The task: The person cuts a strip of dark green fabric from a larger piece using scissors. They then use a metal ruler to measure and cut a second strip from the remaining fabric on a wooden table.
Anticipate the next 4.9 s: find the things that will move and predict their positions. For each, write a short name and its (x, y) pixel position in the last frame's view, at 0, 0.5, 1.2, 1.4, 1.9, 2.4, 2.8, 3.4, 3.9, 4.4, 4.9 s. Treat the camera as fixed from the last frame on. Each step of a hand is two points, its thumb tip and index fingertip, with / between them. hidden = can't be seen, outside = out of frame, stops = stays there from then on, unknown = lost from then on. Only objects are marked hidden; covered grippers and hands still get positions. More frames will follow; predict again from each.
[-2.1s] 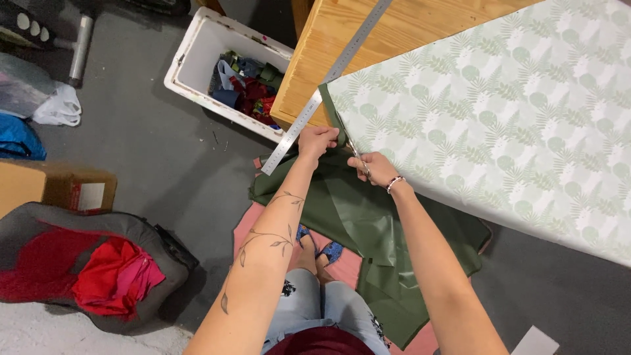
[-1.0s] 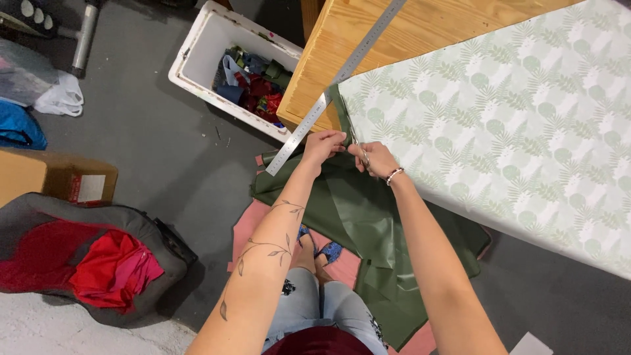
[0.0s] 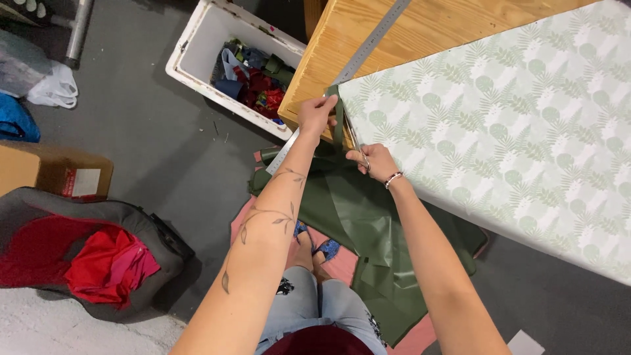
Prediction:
metal scissors: (358, 148) (353, 132) (351, 132) (352, 136) (368, 121) (414, 97) (334, 111) (346, 148) (329, 138) (344, 149) (307, 110)
dark green fabric strip: (338, 114) (339, 112) (338, 114) (337, 114) (330, 113) (326, 113) (232, 63) (219, 20) hidden hidden hidden
left hand: (337, 97)/(331, 100) (337, 100)/(333, 102) (336, 101)/(335, 103) (335, 100)/(334, 103) (331, 104)/(331, 104) (294, 138)/(295, 134) outside outside (332, 71)/(333, 66) (352, 86)/(355, 82) (334, 80)/(341, 79)
right hand: (345, 152)/(362, 167) (338, 130)/(353, 152) (336, 136)/(354, 153) (334, 138)/(356, 153) (328, 149)/(340, 140) (357, 98)/(374, 102) (314, 128)/(333, 138) (325, 163)/(329, 168) (304, 139)/(302, 153) (323, 144)/(313, 156) (287, 107)/(269, 128)

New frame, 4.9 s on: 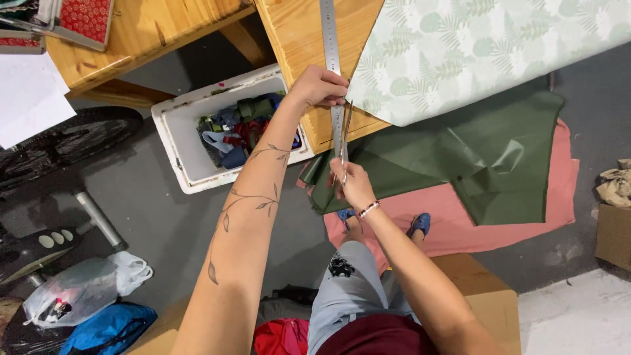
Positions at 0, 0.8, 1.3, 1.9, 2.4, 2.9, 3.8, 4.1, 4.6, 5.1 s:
metal scissors: (345, 141) (333, 129) (332, 126) (334, 125) (335, 122) (335, 138) (390, 153) (535, 169) outside outside
left hand: (345, 96)/(346, 87) (339, 96)/(341, 93) (341, 94)/(341, 91) (340, 94)/(341, 89) (340, 95)/(341, 90) (300, 84)/(295, 80) (331, 120)/(326, 131) (493, 141)/(486, 155) outside outside
right hand: (330, 155)/(329, 183) (317, 137)/(322, 166) (314, 134)/(328, 163) (313, 135)/(327, 163) (314, 131)/(327, 161) (313, 149)/(317, 175) (369, 171)/(378, 195) (511, 181)/(511, 207) outside outside

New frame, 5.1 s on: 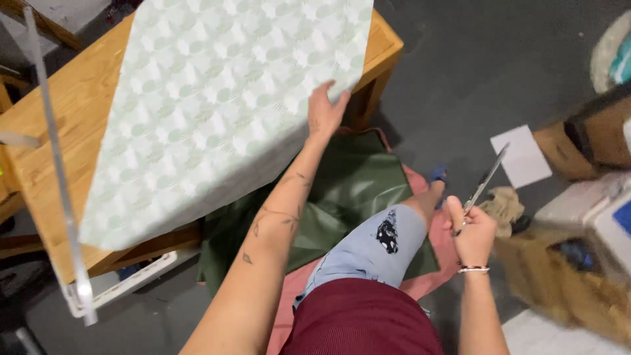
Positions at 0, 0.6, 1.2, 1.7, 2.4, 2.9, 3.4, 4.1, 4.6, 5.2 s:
metal scissors: (483, 185) outside outside outside outside (133, 4) (102, 93) stops
long metal ruler: (57, 163) (57, 163) (57, 163) (57, 163) (57, 163) (57, 163) (57, 163) (73, 152) (149, 57) (150, 62)
leaf-patterned fabric sheet: (227, 94) (222, 114) (243, 93) (247, 71) (248, 33) (238, 41) (223, 38) (174, 3) outside outside
left hand: (348, 94)/(332, 82) (355, 11)/(322, 20) outside outside outside outside outside outside outside outside
right hand: (450, 200)/(450, 221) outside outside outside outside (157, 1)/outside (107, 85)/(108, 82) (45, 74)/(40, 83) (74, 31)/(76, 44) (95, 67)/(97, 85)

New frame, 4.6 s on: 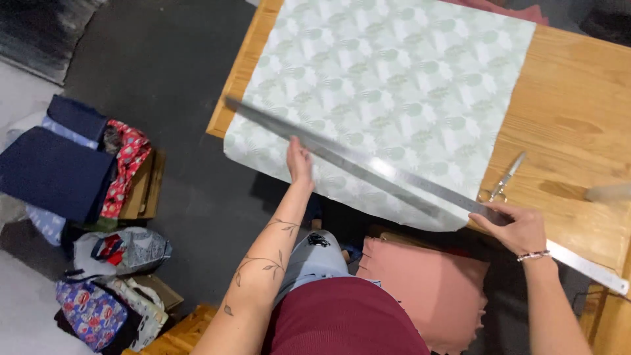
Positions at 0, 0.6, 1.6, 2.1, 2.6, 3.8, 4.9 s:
long metal ruler: (419, 183) (416, 185) (401, 181) (389, 177) (396, 179) (412, 191) (562, 143)
left hand: (293, 139)/(297, 140) (289, 141)/(263, 125) (285, 145)/(255, 125) (285, 144)/(255, 126) (284, 142)/(254, 126) (257, 170)/(250, 170) (283, 181)/(283, 185)
right hand: (474, 217)/(485, 207) (479, 214)/(492, 206) (477, 216)/(488, 207) (478, 216)/(484, 208) (478, 216)/(483, 207) (477, 217)/(486, 218) (516, 240)/(529, 242)

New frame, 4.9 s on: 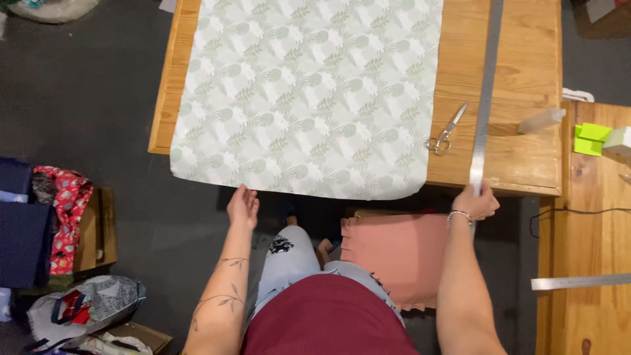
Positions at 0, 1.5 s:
long metal ruler: (487, 89) (478, 126)
leaf-patterned fabric sheet: (311, 89) (282, 124)
left hand: (244, 184)/(246, 188) (159, 205)/(161, 212)
right hand: (471, 185)/(482, 184) (424, 220)/(420, 220)

